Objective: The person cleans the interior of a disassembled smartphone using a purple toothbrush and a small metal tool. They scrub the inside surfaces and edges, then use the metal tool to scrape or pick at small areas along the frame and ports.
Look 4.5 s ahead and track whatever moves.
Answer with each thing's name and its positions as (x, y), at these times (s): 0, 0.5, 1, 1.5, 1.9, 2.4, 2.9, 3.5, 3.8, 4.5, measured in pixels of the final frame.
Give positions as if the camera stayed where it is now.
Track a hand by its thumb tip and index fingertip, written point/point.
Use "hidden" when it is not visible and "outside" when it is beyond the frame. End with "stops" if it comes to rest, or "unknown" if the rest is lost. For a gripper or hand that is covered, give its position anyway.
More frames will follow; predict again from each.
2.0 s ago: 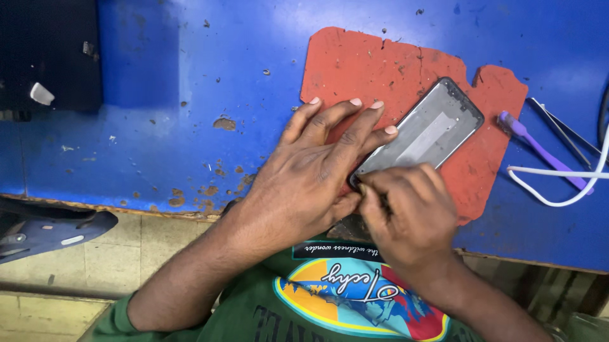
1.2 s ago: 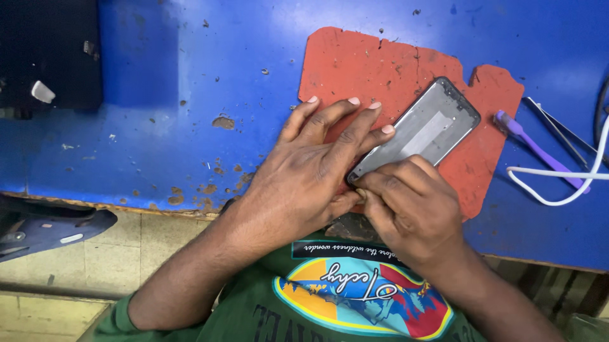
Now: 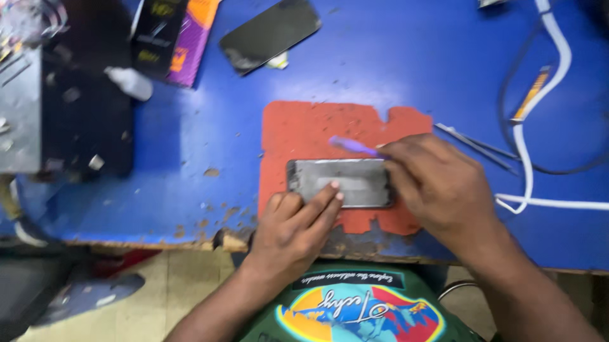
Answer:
purple toothbrush: (373, 152) (420, 162) (402, 156) (368, 162) (413, 165) (390, 195) (339, 203) (319, 163) (316, 163) (451, 156)
left hand: (331, 221)/(337, 196) (324, 217)/(336, 188) (324, 215)/(332, 190) (327, 214)/(332, 193) (320, 209)/(314, 150) (321, 209)/(312, 148) (313, 211)/(304, 142) (311, 217)/(296, 140) stops
right hand: (391, 168)/(386, 150) (429, 176)/(432, 166) (409, 158)/(406, 151) (397, 171)/(395, 162) (428, 177)/(429, 171) (416, 211)/(418, 199) (364, 224)/(365, 213) (345, 180)/(343, 169) (337, 171)/(333, 164) (463, 164)/(466, 158)

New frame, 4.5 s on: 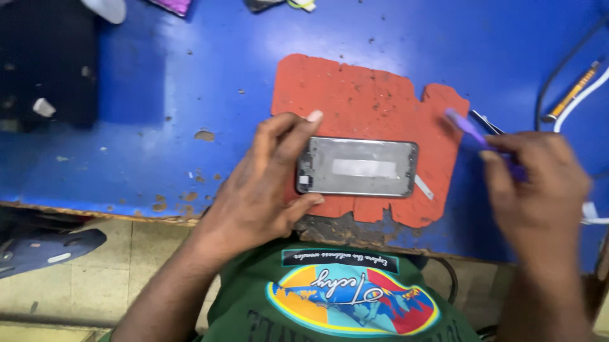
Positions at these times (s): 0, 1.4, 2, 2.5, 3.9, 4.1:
disassembled smartphone body: (357, 167) (348, 164) (334, 170) (344, 168) (349, 168) (351, 168)
small flat metal blade: (423, 187) (433, 175) (430, 175) (443, 162) (384, 107) (382, 109)
left hand: (317, 203)/(314, 113) (240, 245)/(237, 244) (308, 208)/(298, 137) (404, 100)/(397, 81) (378, 117)/(381, 85) (378, 117)/(381, 86)
right hand: (490, 153)/(497, 146) (431, 177)/(446, 169) (428, 177)/(437, 170) (444, 166)/(445, 152) (386, 113)/(393, 107) (386, 118)/(392, 110)

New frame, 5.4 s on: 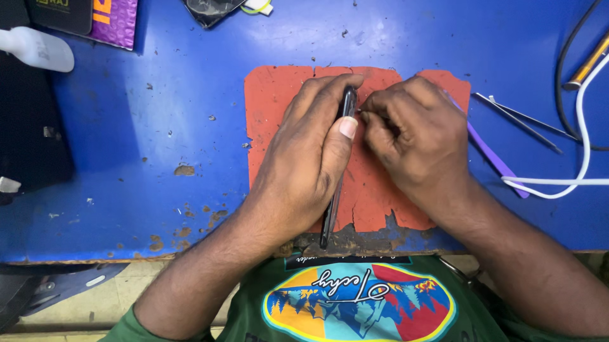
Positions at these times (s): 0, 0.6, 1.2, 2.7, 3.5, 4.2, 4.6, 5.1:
small flat metal blade: (360, 112) (361, 109) (358, 115) (354, 141) (343, 170) stops
left hand: (349, 120)/(352, 84) (347, 120)/(351, 79) (345, 119)/(350, 83) (343, 116)/(346, 77) (339, 109)/(345, 72) stops
right hand: (371, 117)/(375, 106) (370, 114)/(375, 103) (365, 123)/(371, 114) (360, 150)/(363, 137) (353, 177)/(353, 164) stops

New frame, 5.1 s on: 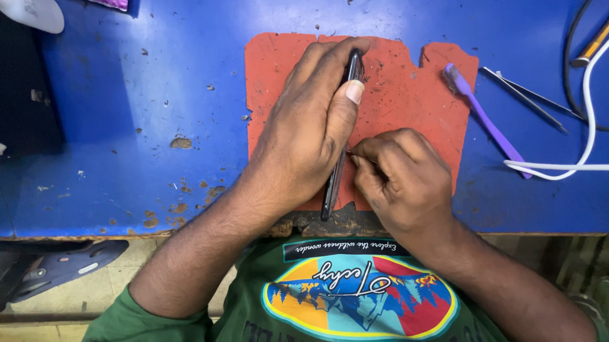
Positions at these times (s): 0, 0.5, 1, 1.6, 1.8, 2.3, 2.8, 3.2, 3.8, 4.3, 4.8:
disassembled smartphone body: (344, 144) (344, 144) (344, 144) (343, 145) (343, 145) (344, 144) (343, 140) (344, 141) (325, 127) (264, 84) (273, 107)
purple toothbrush: (486, 121) (486, 121) (486, 121) (486, 121) (486, 121) (486, 121) (486, 121) (486, 121) (486, 121) (480, 111) (453, 127)
small flat metal blade: (350, 153) (349, 155) (352, 154) (351, 156) (349, 158) (347, 171) (342, 191) (340, 199) (371, 168) stops
right hand: (360, 162)/(362, 152) (359, 164)/(363, 154) (363, 161)/(365, 152) (362, 165)/(364, 155) (359, 166)/(361, 155) (357, 179)/(358, 167) (352, 198)/(351, 188) (350, 209)/(351, 197) (380, 183)/(381, 167) (484, 129)/(491, 118) (464, 134)/(479, 132)

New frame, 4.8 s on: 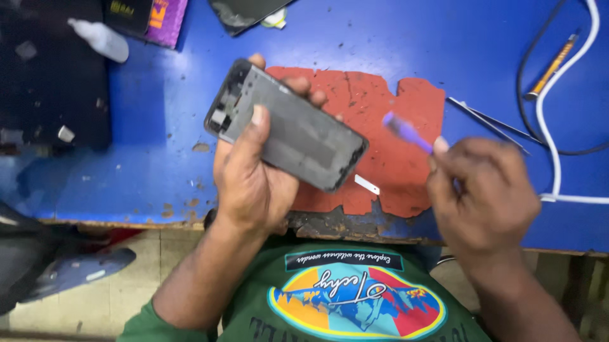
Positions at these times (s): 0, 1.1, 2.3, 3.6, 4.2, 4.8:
disassembled smartphone body: (286, 125) (252, 119) (345, 181) (330, 151) (279, 123) (273, 138)
purple toothbrush: (424, 146) (387, 138) (397, 120) (392, 126) (366, 140) (442, 137)
left hand: (258, 110)/(262, 65) (227, 116)/(207, 59) (356, 185)/(365, 124) (341, 172)/(332, 80) (300, 130)/(250, 34) (274, 149)/(244, 58)
right hand: (437, 154)/(447, 152) (402, 160)/(400, 144) (385, 143)/(412, 108) (401, 103)/(428, 120) (382, 154)/(394, 163) (439, 152)/(444, 152)

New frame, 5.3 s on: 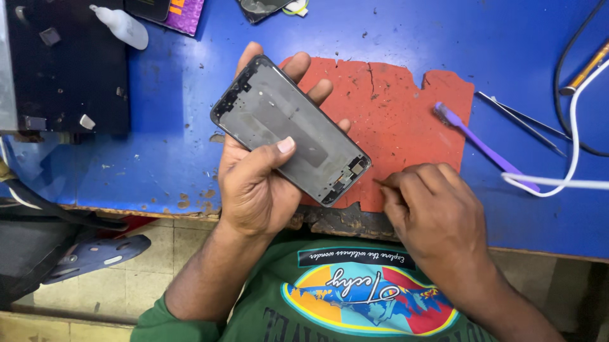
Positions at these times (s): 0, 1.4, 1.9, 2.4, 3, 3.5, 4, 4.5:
disassembled smartphone body: (291, 131) (347, 110) (346, 114) (350, 118) (334, 128) (329, 140) (322, 141) (322, 141)
small flat metal blade: (379, 182) (364, 158) (361, 161) (364, 165) (383, 154) (457, 135) (415, 161) hidden
metal tweezers: (523, 120) (523, 120) (523, 120) (523, 120) (523, 120) (523, 120) (523, 120) (498, 109)
left hand: (291, 147)/(254, 49) (366, 76)/(350, 64) (367, 80)/(356, 66) (373, 106)/(344, 52) (368, 167)/(313, 97) (297, 120)/(271, 94) (408, 159)/(419, 151) (413, 151)/(414, 144)
right hand: (387, 193)/(392, 187) (377, 163)/(377, 152) (373, 170)/(371, 157) (375, 173)/(374, 160) (395, 162)/(393, 153) (463, 149)/(460, 138) (407, 167)/(413, 161) (513, 118)/(520, 111)

